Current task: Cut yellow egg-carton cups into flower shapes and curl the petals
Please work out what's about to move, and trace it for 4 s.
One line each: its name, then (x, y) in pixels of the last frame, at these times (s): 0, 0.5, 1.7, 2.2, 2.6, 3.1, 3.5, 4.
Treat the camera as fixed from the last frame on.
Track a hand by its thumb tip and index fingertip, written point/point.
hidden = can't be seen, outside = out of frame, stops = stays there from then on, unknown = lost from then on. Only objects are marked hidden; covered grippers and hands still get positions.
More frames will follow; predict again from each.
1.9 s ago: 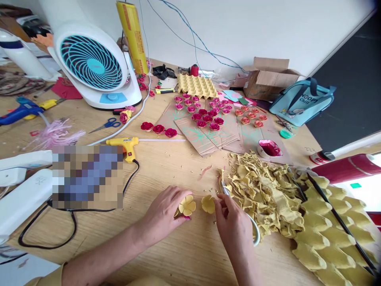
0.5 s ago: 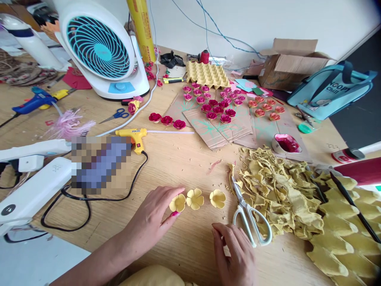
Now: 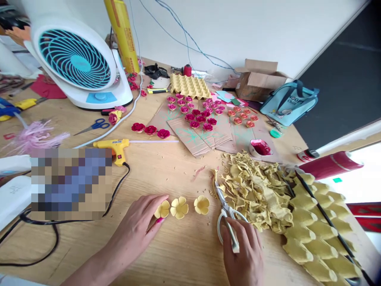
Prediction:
white-handled scissors: (227, 211) (231, 216) (239, 238) (245, 240) (245, 240) (245, 240) (245, 240) (244, 237)
thin wooden stick: hidden hidden hidden hidden hidden hidden (207, 229) (185, 214)
left hand: (160, 216)/(169, 199) (164, 218)/(169, 197) (202, 234)/(214, 233) (202, 232)/(212, 236) (193, 226)/(203, 231) (190, 223)/(202, 223) (200, 236)/(207, 238) (188, 219)/(190, 224)
right hand: (224, 229)/(224, 222) (230, 225)/(231, 217) (243, 249)/(241, 241) (236, 200)/(233, 204) (230, 183)/(226, 185) (247, 174)/(245, 177) (211, 239)/(208, 235) (247, 254)/(247, 244)

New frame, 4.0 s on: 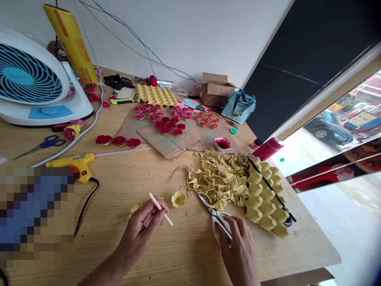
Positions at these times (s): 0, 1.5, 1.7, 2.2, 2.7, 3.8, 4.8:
yellow egg-carton flower: (178, 199) (178, 201) (180, 201) (172, 191) (152, 187) (127, 177) (152, 183)
white-handled scissors: (215, 216) (229, 204) stops
thin wooden stick: (161, 209) (192, 215) (186, 243) (195, 217) (191, 196) (163, 172) (188, 188)
left hand: (163, 212)/(166, 216) (175, 213)/(179, 199) (177, 212)/(184, 195) (172, 198)/(179, 184) (155, 190)/(158, 177) (131, 178)/(129, 167) (156, 188)/(154, 180)
right hand: (219, 229)/(218, 221) (198, 231)/(194, 232) (202, 249)/(197, 254) (207, 229)/(205, 236) (199, 209)/(195, 214) (172, 177)/(171, 179) (191, 201)/(188, 199)

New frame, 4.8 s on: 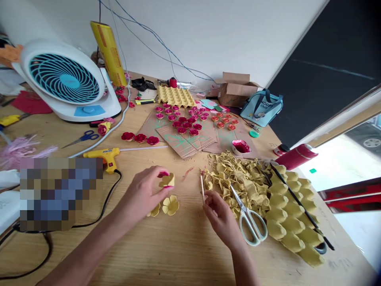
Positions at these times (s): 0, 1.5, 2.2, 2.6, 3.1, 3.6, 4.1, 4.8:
yellow egg-carton flower: (154, 211) (154, 211) (154, 211) (160, 188) (175, 203) (184, 197) (176, 189) (178, 192)
yellow egg-carton flower: (167, 180) (150, 198) (152, 174) stops
thin wooden stick: (202, 190) (183, 183) (189, 183) (191, 183) (189, 192) (197, 191) (191, 190) (187, 191)
left hand: (171, 186)/(170, 178) (144, 202)/(147, 204) (151, 186)/(156, 178) (157, 185)/(160, 187) (173, 199)/(175, 199) (188, 206)/(187, 191) (178, 197)/(179, 185) (179, 202)/(182, 186)
right hand: (204, 204)/(201, 201) (183, 189)/(183, 192) (191, 188)/(189, 189) (193, 189)/(188, 187) (182, 198)/(182, 205) (187, 193)/(187, 202) (192, 193)/(187, 194) (191, 195)/(186, 193)

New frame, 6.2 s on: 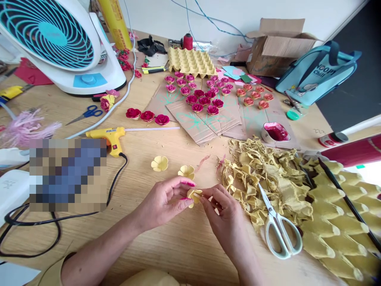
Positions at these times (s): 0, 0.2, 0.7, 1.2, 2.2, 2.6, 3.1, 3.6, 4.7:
thin wooden stick: (201, 195) (200, 194) (200, 193) (199, 194) (198, 196) (196, 196) (195, 193) stops
left hand: (194, 201)/(195, 188) (194, 201)/(196, 187) (195, 201)/(196, 186) (195, 200)/(197, 187) (192, 203)/(199, 199) (191, 203)/(194, 200) (189, 196)/(197, 197) (190, 193)/(193, 197) (189, 192)/(191, 194)
right hand: (203, 198)/(196, 197) (204, 198)/(200, 202) (205, 198)/(201, 204) (203, 198)/(197, 201) (202, 199)/(196, 202) (201, 200)/(194, 202) (199, 199)/(195, 202) (201, 198)/(194, 201) (200, 201)/(193, 200)

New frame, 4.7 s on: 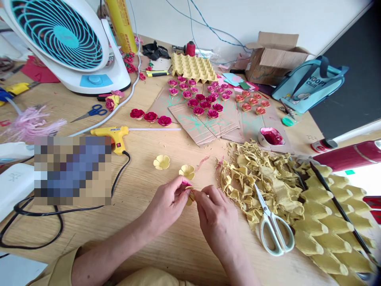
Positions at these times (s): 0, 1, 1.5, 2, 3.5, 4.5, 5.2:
thin wooden stick: (193, 189) (193, 190) (195, 191) (200, 188) (199, 195) (203, 194) (203, 192)
left hand: (190, 189)/(192, 192) (190, 192)/(193, 192) (192, 192)/(194, 191) (194, 193)/(196, 187) (197, 196)/(199, 189) (196, 194)/(198, 188) (195, 192)/(198, 186)
right hand: (200, 198)/(193, 198) (201, 197)/(197, 200) (202, 195)/(198, 198) (204, 193)/(200, 190) (203, 197)/(198, 198) stops

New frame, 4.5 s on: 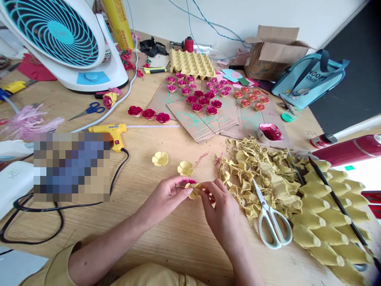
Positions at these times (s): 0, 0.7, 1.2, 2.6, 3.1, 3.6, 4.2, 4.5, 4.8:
left hand: (195, 189)/(197, 183) (193, 187)/(196, 182) (193, 187)/(196, 180) (194, 189)/(196, 181) (195, 190)/(197, 180) (196, 193)/(196, 183) (199, 196)/(197, 184) stops

